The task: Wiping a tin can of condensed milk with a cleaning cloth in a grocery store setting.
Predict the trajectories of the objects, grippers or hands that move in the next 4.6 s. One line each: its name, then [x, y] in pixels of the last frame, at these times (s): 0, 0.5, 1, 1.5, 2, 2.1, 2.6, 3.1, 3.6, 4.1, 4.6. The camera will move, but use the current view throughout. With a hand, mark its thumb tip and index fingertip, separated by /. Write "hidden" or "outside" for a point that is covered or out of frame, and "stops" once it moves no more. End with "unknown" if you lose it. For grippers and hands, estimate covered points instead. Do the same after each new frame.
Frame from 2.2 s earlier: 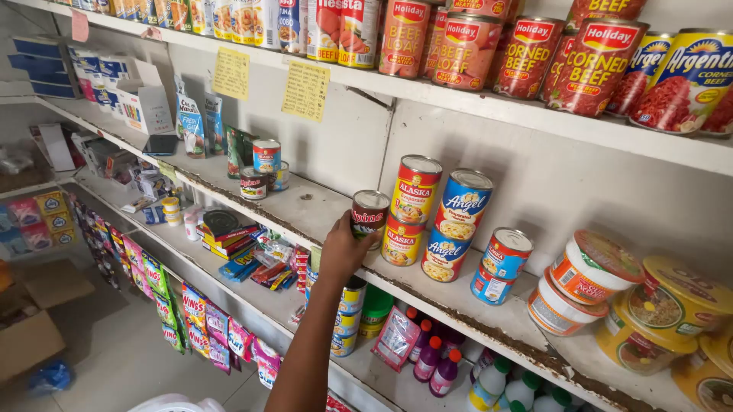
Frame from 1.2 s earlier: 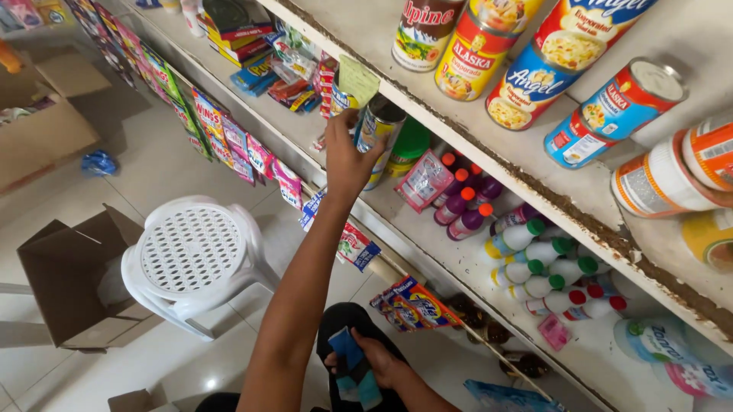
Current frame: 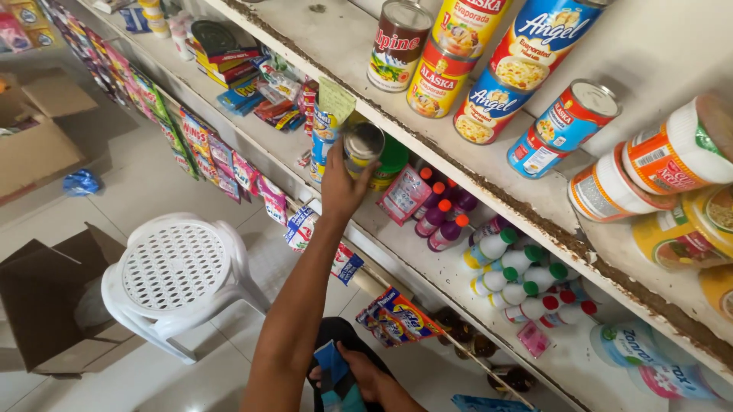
yellow and blue condensed milk can: [362, 149] [313, 275] outside outside outside outside outside outside outside outside outside
blue and grey striped cleaning cloth: [338, 378] [354, 355] [423, 349] outside outside outside outside outside outside outside outside
left hand: [376, 165]/[342, 136] [314, 290]/[296, 260] outside outside outside outside outside outside outside outside outside
right hand: [340, 341]/[316, 363] [372, 319]/[343, 316] [498, 295]/[471, 250] outside outside outside outside outside outside outside outside

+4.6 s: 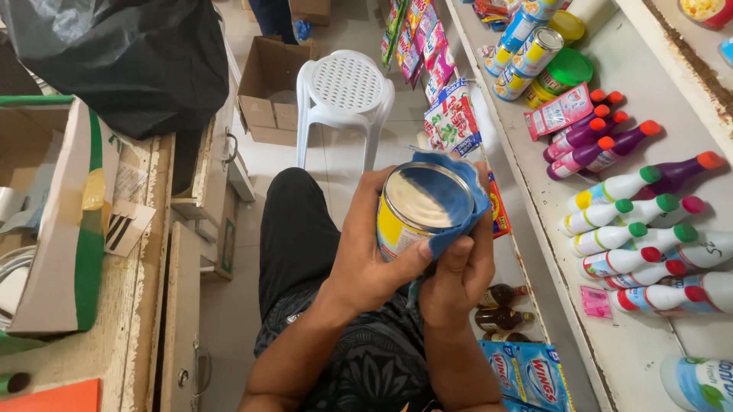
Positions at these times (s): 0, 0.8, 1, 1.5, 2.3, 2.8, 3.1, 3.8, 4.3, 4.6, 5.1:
yellow and blue condensed milk can: [423, 211] [421, 211] [424, 212] [414, 214] [407, 213] [407, 213] [407, 212] [407, 207] [409, 206] [411, 205] [402, 201]
blue and grey striped cleaning cloth: [467, 206] [468, 206] [471, 207] [453, 217] [445, 213] [443, 207] [443, 208] [437, 210] [438, 212] [440, 212] [433, 216]
left hand: [431, 248]/[411, 173] [429, 248]/[411, 173] [431, 248]/[412, 174] [431, 246]/[411, 172] [415, 242]/[405, 168] [415, 232]/[407, 165] [412, 231]/[406, 166] [413, 223]/[407, 165] [415, 221]/[407, 165] [418, 221]/[409, 165] [402, 221]/[399, 162]
right hand: [465, 239]/[477, 176] [467, 243]/[478, 177] [470, 241]/[479, 177] [433, 248]/[479, 187] [424, 236]/[459, 174] [447, 237]/[462, 173] [437, 238]/[459, 175] [433, 240]/[461, 178] [436, 240]/[462, 178] [435, 239]/[463, 178] [425, 242]/[453, 182]

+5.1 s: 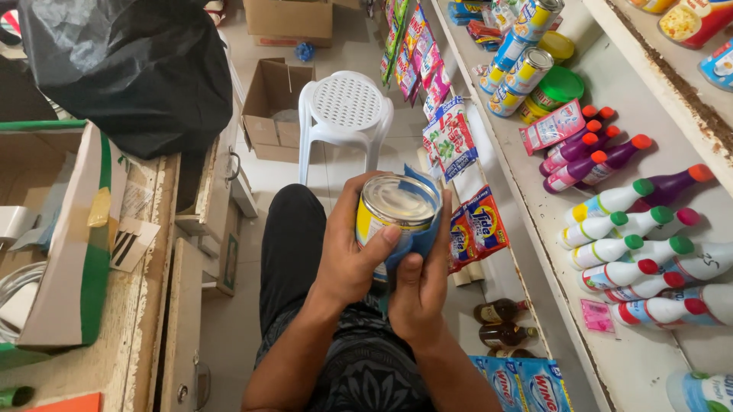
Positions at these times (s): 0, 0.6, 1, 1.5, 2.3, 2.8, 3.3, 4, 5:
yellow and blue condensed milk can: [394, 215] [395, 215] [400, 226] [395, 218] [391, 209] [413, 225] [410, 239] [406, 232] [405, 258]
blue and grey striped cleaning cloth: [424, 229] [423, 229] [430, 208] [425, 203] [399, 255] [437, 237] [429, 257] [416, 255] [451, 254]
left hand: [394, 234]/[390, 178] [396, 231]/[390, 179] [410, 240]/[399, 183] [403, 236]/[390, 178] [387, 227]/[381, 172] [421, 244]/[415, 183] [438, 271]/[431, 207] [432, 246]/[422, 199] [412, 257]/[424, 217]
right hand: [416, 254]/[443, 197] [416, 254]/[441, 194] [433, 245]/[455, 186] [436, 234]/[445, 169] [395, 253]/[432, 191] [452, 241]/[461, 174] [435, 240]/[412, 212] [411, 237]/[403, 199] [461, 242]/[431, 211]

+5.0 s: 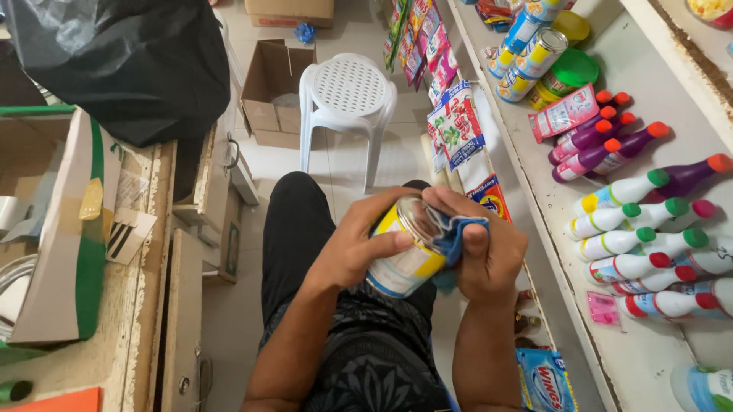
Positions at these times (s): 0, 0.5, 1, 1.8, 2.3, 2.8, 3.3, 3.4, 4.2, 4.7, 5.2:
yellow and blue condensed milk can: [407, 246] [402, 244] [398, 236] [393, 229] [395, 233] [395, 246] [393, 255] [401, 268] [395, 239] [394, 241] [386, 235]
blue and grey striped cleaning cloth: [456, 243] [445, 249] [438, 247] [411, 214] [408, 222] [429, 238] [446, 261] [444, 257] [414, 213] [421, 223] [424, 239]
left hand: [414, 245]/[427, 203] [419, 255]/[424, 203] [414, 249]/[414, 190] [420, 239]/[406, 186] [419, 242]/[401, 208] [417, 262]/[413, 199] [409, 283]/[418, 206] [419, 296]/[427, 227] [425, 255]/[411, 197] [423, 270]/[415, 197] [415, 265]/[407, 190]
right hand: [467, 230]/[435, 197] [463, 239]/[431, 199] [452, 249]/[435, 205] [432, 239]/[404, 205] [433, 238]/[401, 206] [459, 237]/[422, 207] [524, 271]/[459, 241] [508, 273]/[451, 235] [434, 244]/[409, 203] [448, 236]/[419, 196] [458, 241]/[428, 203]

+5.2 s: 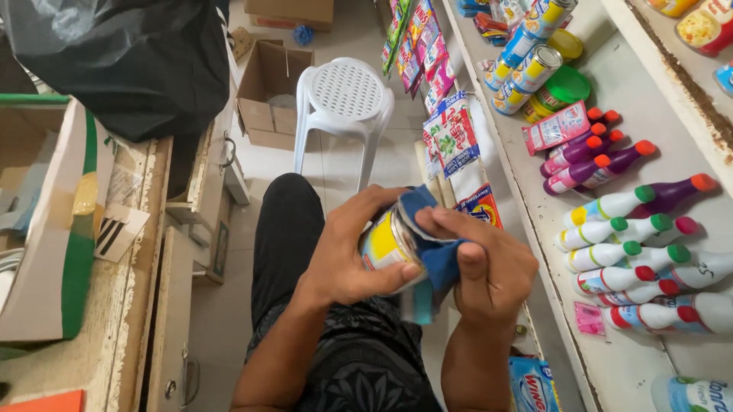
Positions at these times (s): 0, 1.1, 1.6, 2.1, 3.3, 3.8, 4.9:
yellow and blue condensed milk can: [392, 245] [387, 238] [380, 227] [378, 243] [394, 243] [391, 235] [393, 238]
blue and grey striped cleaning cloth: [431, 250] [427, 244] [416, 238] [413, 245] [426, 224] [430, 233] [416, 218]
left hand: [420, 275]/[413, 201] [413, 260]/[404, 190] [411, 245]/[394, 184] [393, 258]/[392, 197] [418, 267]/[413, 195] [422, 258]/[404, 187] [425, 260]/[406, 194]
right hand: [465, 253]/[433, 215] [473, 258]/[437, 220] [461, 262]/[425, 220] [469, 275]/[423, 231] [468, 253]/[428, 211] [469, 242]/[436, 208] [448, 249]/[416, 214]

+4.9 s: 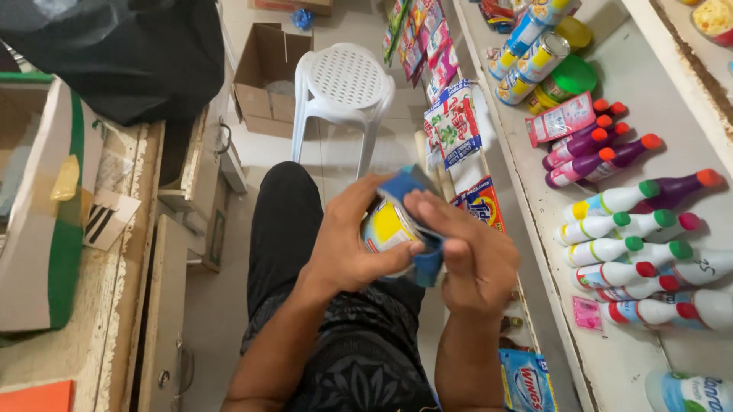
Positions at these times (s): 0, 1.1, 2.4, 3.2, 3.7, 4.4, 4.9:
yellow and blue condensed milk can: [392, 231] [377, 207] [439, 208] [409, 197] [418, 177] [396, 169] [418, 194]
blue and grey striped cleaning cloth: [417, 212] [411, 219] [420, 264] [408, 266] [420, 253] [413, 250] [400, 265]
left hand: [425, 255]/[406, 186] [404, 225]/[375, 161] [461, 243]/[434, 169] [436, 236]/[401, 158] [448, 210]/[389, 136] [433, 196]/[370, 138] [438, 234]/[402, 156]
right hand: [450, 245]/[416, 207] [447, 263]/[426, 203] [456, 228]/[433, 211] [448, 218]/[414, 202] [459, 221]/[428, 201] [449, 233]/[417, 203] [438, 223]/[413, 205]

